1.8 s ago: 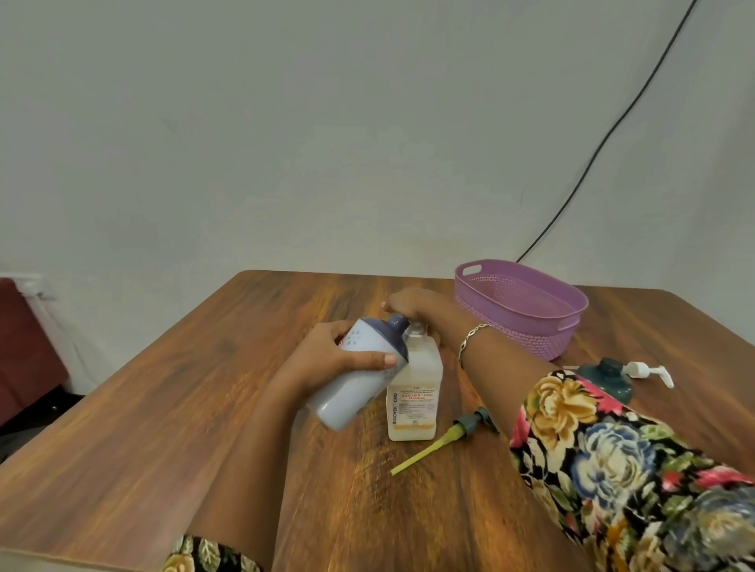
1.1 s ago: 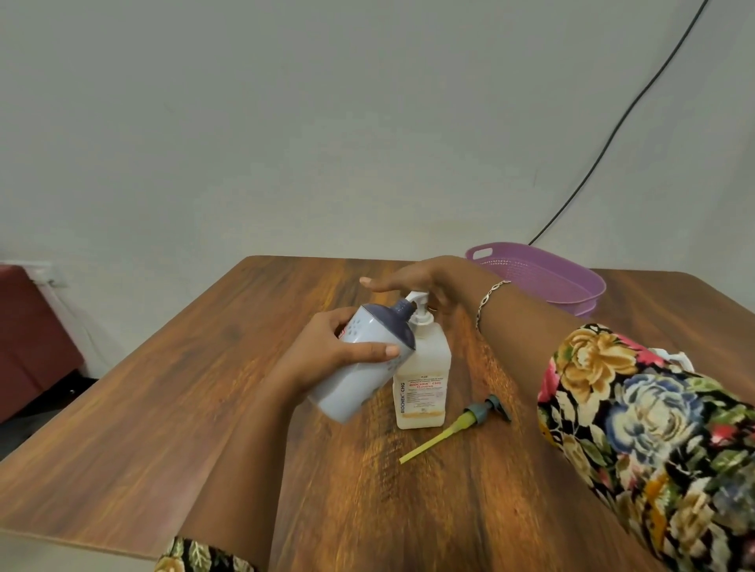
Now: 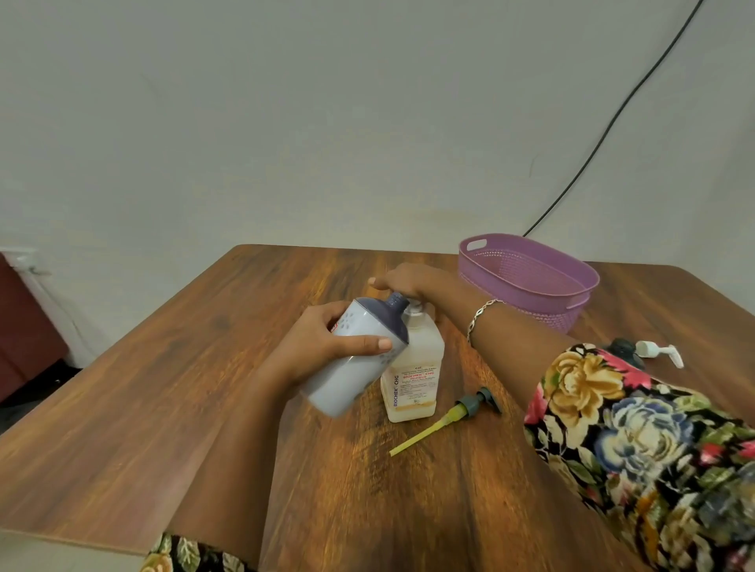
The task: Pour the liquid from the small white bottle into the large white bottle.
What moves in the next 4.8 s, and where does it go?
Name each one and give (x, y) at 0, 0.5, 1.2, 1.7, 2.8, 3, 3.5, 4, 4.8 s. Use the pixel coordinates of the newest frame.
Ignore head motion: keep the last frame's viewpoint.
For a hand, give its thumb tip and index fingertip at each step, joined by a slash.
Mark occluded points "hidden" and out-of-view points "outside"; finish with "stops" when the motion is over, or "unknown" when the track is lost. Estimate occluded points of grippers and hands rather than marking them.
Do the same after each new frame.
right hand: (376, 284)/(380, 284) (364, 279)/(378, 289) (360, 262)/(384, 278) (376, 273)/(388, 287) (360, 273)/(379, 290) (360, 280)/(379, 298) (361, 267)/(382, 285) (359, 263)/(379, 293) (371, 268)/(391, 290)

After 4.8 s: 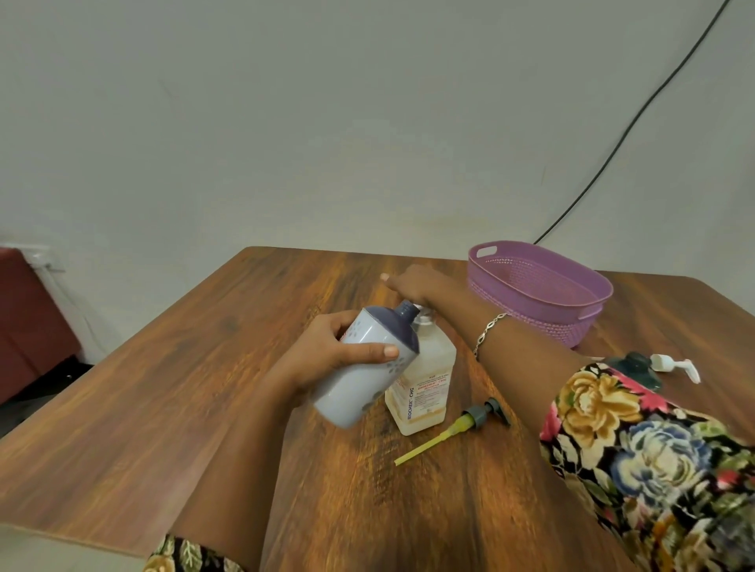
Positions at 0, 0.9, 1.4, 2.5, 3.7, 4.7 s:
left hand: (394, 357)/(391, 334) (395, 361)/(389, 336) (395, 355)/(391, 337) (393, 365)/(389, 343) (388, 369)/(387, 348) (384, 370)/(387, 348)

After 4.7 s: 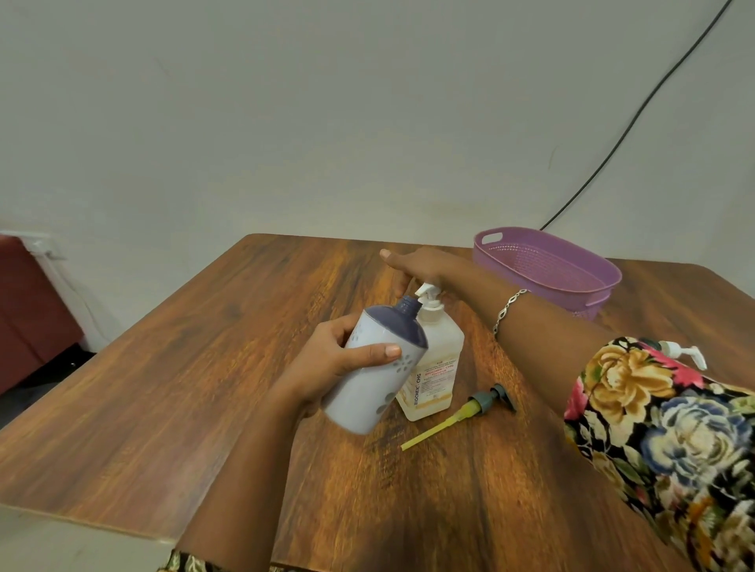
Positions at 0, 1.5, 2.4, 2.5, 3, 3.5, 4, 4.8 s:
right hand: (381, 251)/(401, 297) (380, 248)/(400, 284) (379, 242)/(403, 294) (377, 251)/(406, 291) (379, 261)/(405, 275) (385, 276)/(410, 292) (378, 264)/(401, 276) (381, 259)/(403, 287)

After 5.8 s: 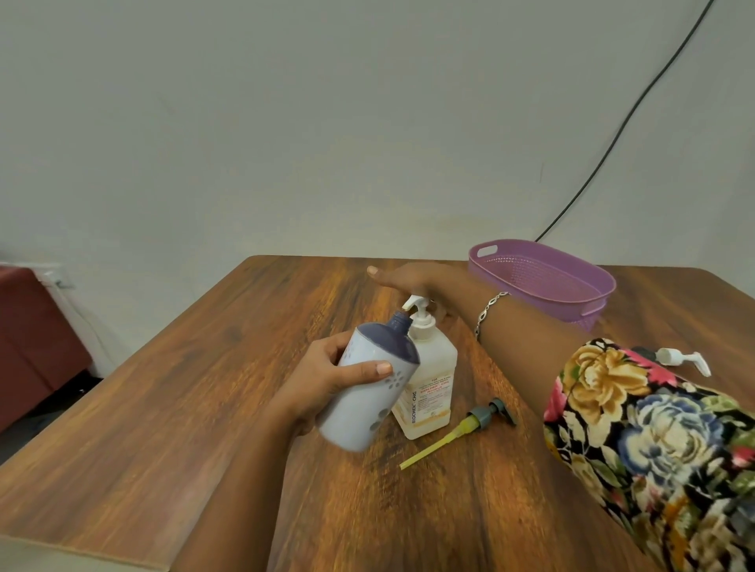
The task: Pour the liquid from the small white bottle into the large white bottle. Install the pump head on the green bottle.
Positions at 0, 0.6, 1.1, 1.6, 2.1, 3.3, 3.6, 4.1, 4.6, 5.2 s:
small white bottle with dark blue top: (369, 383) (368, 383) (371, 378) (374, 368) (327, 349) (307, 393) (308, 393) (314, 397) stops
left hand: (386, 373)/(388, 350) (384, 376)/(387, 352) (388, 376)/(387, 338) (386, 377)/(379, 321) (343, 355)/(331, 301) (317, 411)/(305, 358) (319, 410)/(296, 356) (328, 376)/(283, 312) (442, 385)/(398, 332) (523, 434)/(500, 379)
right hand: (369, 266)/(395, 280) (373, 267)/(399, 293) (372, 256)/(393, 305) (386, 217)/(381, 249) (310, 282)/(324, 253) (292, 405)/(313, 351) (294, 401)/(319, 345) (309, 374)/(325, 318) (422, 397)/(430, 340) (532, 399)/(524, 370)

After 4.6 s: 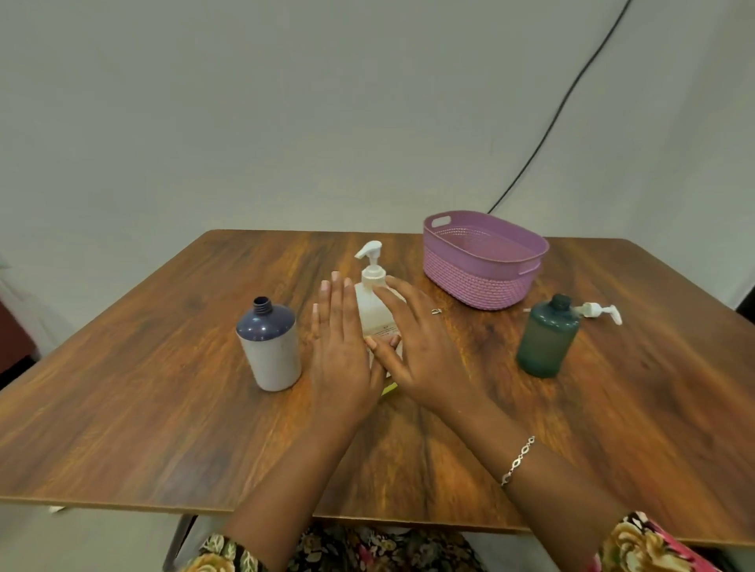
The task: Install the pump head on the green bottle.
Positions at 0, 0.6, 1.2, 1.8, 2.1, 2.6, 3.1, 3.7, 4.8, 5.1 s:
green pump head with yellow tube: (390, 388) (390, 388) (421, 374) (470, 316) (501, 307) (617, 217) (616, 234) (575, 290) (575, 293) (567, 292)
left hand: (385, 319)/(347, 277) (460, 368)/(442, 323) (439, 362)/(440, 353) (468, 318)/(463, 275) (488, 315)/(487, 272) (570, 325)/(516, 265) (579, 330)/(551, 299) (580, 330)/(557, 298) (580, 331)/(554, 297) (574, 332)/(555, 300)
right hand: (367, 330)/(375, 283) (467, 338)/(462, 315) (488, 346)/(483, 330) (473, 324)/(473, 311) (479, 312)/(481, 298) (588, 198)/(603, 193) (593, 215)/(603, 210) (550, 292)/(557, 279) (555, 299)/(552, 284) (543, 299)/(558, 287)

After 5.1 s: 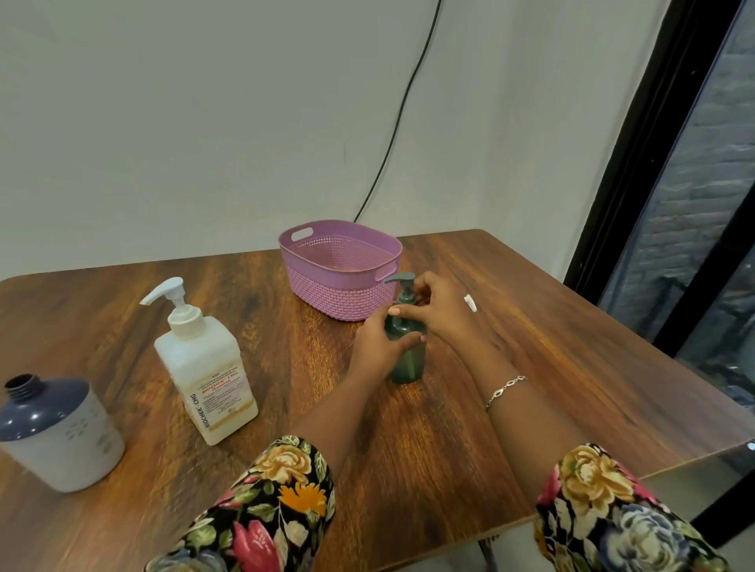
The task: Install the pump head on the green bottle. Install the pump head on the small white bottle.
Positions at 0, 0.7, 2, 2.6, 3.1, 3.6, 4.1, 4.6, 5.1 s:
white pump head with thin tube: (468, 302) (468, 302) (468, 302) (468, 302) (468, 302) (468, 302) (468, 302) (450, 293) (453, 282)
left hand: (422, 332)/(405, 303) (427, 332)/(401, 302) (426, 332)/(400, 301) (420, 332)/(401, 300) (422, 329)/(403, 300) (425, 310)/(402, 289) (386, 271)/(418, 296) unknown
right hand: (389, 305)/(403, 291) (410, 311)/(403, 284) (405, 313)/(404, 288) (398, 310)/(404, 281) (401, 313)/(404, 286) (416, 293)/(413, 274) (460, 302)/(447, 295) (453, 302)/(447, 299) (452, 294)/(451, 290)

